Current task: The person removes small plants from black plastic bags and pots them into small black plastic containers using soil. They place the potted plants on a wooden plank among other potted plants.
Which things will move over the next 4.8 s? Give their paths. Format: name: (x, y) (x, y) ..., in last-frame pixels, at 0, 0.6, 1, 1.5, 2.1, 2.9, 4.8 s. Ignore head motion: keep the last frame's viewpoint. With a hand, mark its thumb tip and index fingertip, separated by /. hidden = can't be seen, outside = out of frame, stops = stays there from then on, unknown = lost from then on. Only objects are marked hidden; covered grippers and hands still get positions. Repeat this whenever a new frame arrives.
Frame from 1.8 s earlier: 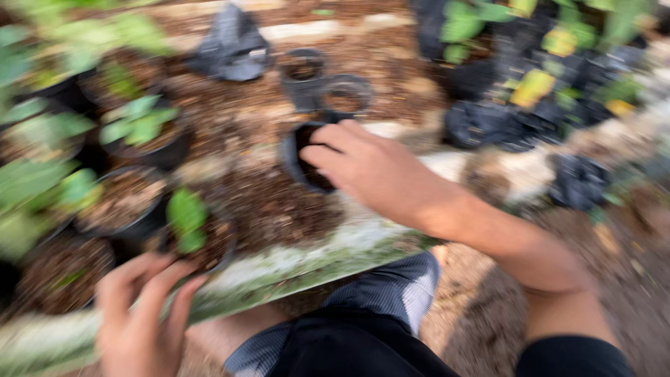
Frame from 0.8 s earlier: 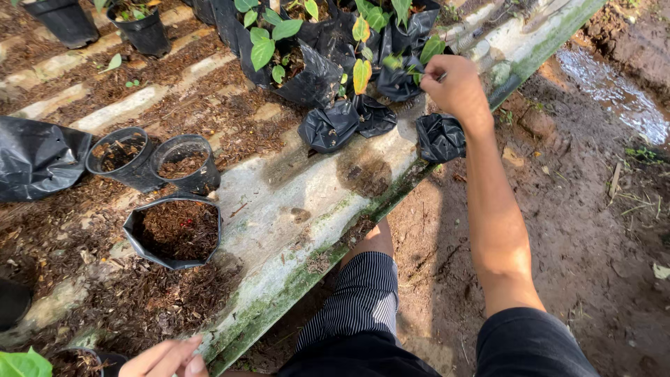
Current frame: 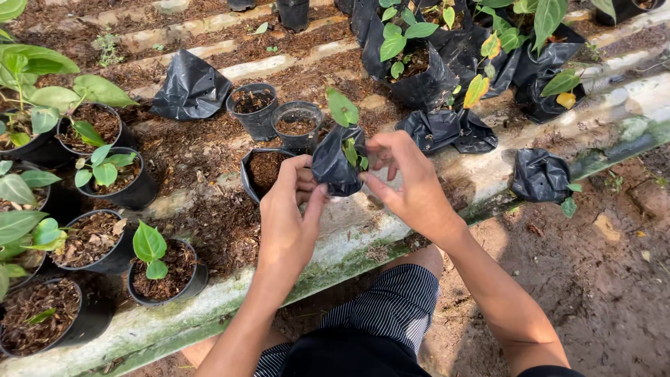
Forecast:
small crumpled black seedling bag: (337, 162) (313, 104) (312, 93) (328, 85) (344, 73) (313, 57) hidden
rooted seedling with green and yellow leaves: (347, 128) (342, 90) (335, 90) (351, 101) (346, 89) (340, 75) (373, 123)
tiny green plant sprig: hidden hidden hidden hidden (403, 81) (377, 160) (377, 160)
left hand: (325, 186)/(312, 159) (284, 104)/(286, 90) (290, 89)/(293, 85) (306, 67)/(310, 63) (315, 54)/(320, 55) (289, 37)/(292, 36) unknown
right hand: (362, 178)/(371, 147) (348, 110)/(347, 108) (332, 105)/(331, 94) (355, 85)/(355, 85) (416, 81)/(417, 84) (396, 99)/(392, 98) (369, 106)/(372, 112)

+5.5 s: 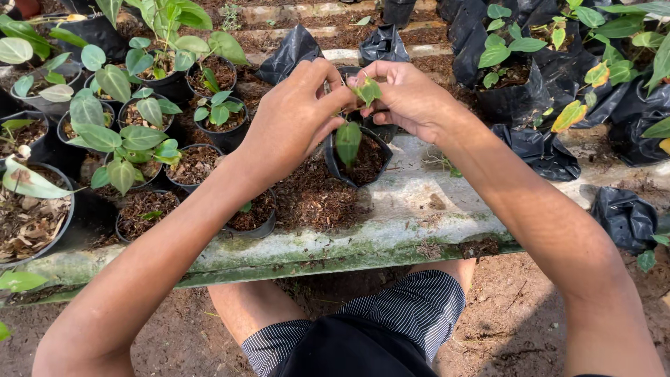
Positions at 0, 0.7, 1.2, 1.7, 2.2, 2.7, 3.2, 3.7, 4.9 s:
open black plastic bag of soil: (359, 157) (359, 157) (359, 157) (365, 156) (414, 135) (436, 78) (428, 76) stops
rooted seedling with green and yellow leaves: (359, 107) (319, 122) (327, 127) (338, 169) (338, 169) (338, 169) (343, 168) (352, 174) (273, 110)
small black plastic pot: (349, 78) (349, 78) (362, 61) (434, 121) (537, 111) (490, 145) (399, 162) (393, 154) (388, 147)
left hand: (338, 123)/(348, 98) (305, 121)/(309, 99) (323, 141)/(326, 112) (348, 171)/(363, 161) (417, 119)/(413, 105) (419, 92)/(423, 77) (317, 176)/(354, 150) (338, 182)/(346, 172) (275, 110)/(265, 100)
right hand: (350, 83)/(355, 89) (375, 98)/(369, 83) (384, 88)/(385, 76) (472, 142)/(471, 129) (568, 152)/(575, 136) (520, 177)/(521, 158) (423, 190)/(421, 172) (418, 180)/(415, 163) (328, 202)/(295, 189)

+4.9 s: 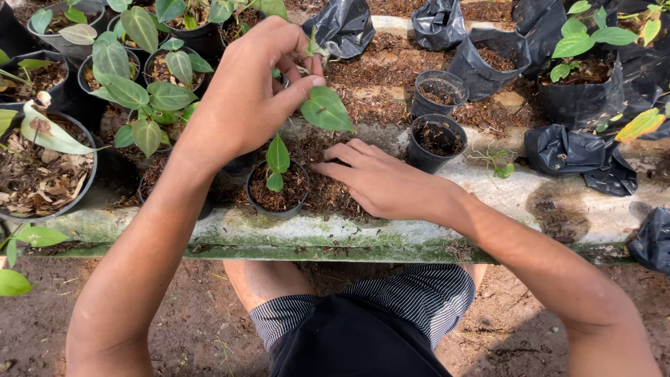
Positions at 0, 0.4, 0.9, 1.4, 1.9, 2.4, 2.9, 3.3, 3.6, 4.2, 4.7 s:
rooted seedling with green and yellow leaves: (317, 84) (331, 86) (340, 94) (329, 77) (355, 67) (360, 47) (367, 76) (376, 109) (380, 117) (372, 124) (360, 136)
small black plastic pot: (435, 142) (435, 142) (435, 142) (435, 142) (427, 147) (371, 143) stops
left hand: (313, 81)/(304, 68) (336, 90)/(329, 69) (333, 77)/(351, 51) (346, 72)/(345, 60) (358, 51)/(362, 35) (351, 37)/(373, 13) (364, 73)/(405, 11) (355, 106)/(413, 70) (358, 117)/(405, 95) (355, 113)/(395, 102) (342, 125)/(389, 112)
right hand: (352, 186)/(319, 168) (370, 215)/(333, 201) (382, 214)/(345, 200) (384, 186)/(369, 171) (431, 147)/(421, 121) (382, 173)/(379, 160) (409, 113)/(401, 77) (403, 132)/(396, 123) (395, 156)/(387, 136) (384, 162)/(376, 146) (404, 144)/(369, 137)

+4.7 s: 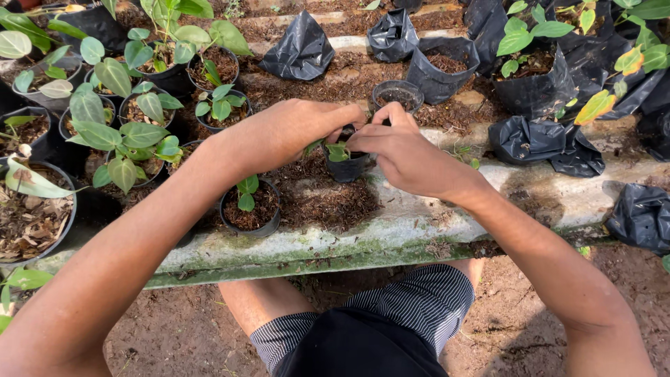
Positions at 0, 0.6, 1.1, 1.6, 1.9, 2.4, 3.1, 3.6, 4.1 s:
open black plastic bag of soil: (443, 68) (443, 68) (443, 68) (429, 72) (445, 83) (430, 81) (429, 78) (447, 72) (447, 72)
rooted seedling with green and yellow leaves: (335, 148) (339, 139) (327, 135) (327, 135) (327, 135) (327, 135) (330, 129) stops
left hand: (316, 139)/(358, 122) (333, 142)/(357, 115) (262, 166)/(282, 113) (309, 265)/(318, 242) (319, 269)/(330, 249) (329, 188)/(319, 143) (325, 130)/(316, 96) (320, 143)/(322, 122) (326, 138)/(301, 87)
right hand: (380, 150)/(347, 148) (385, 154)/(356, 148) (474, 105)/(449, 95) (438, 99)/(440, 83) (439, 134)/(433, 125) (431, 85)/(428, 66) (446, 88)/(436, 80) (355, 122)/(343, 97) (340, 146)/(335, 128)

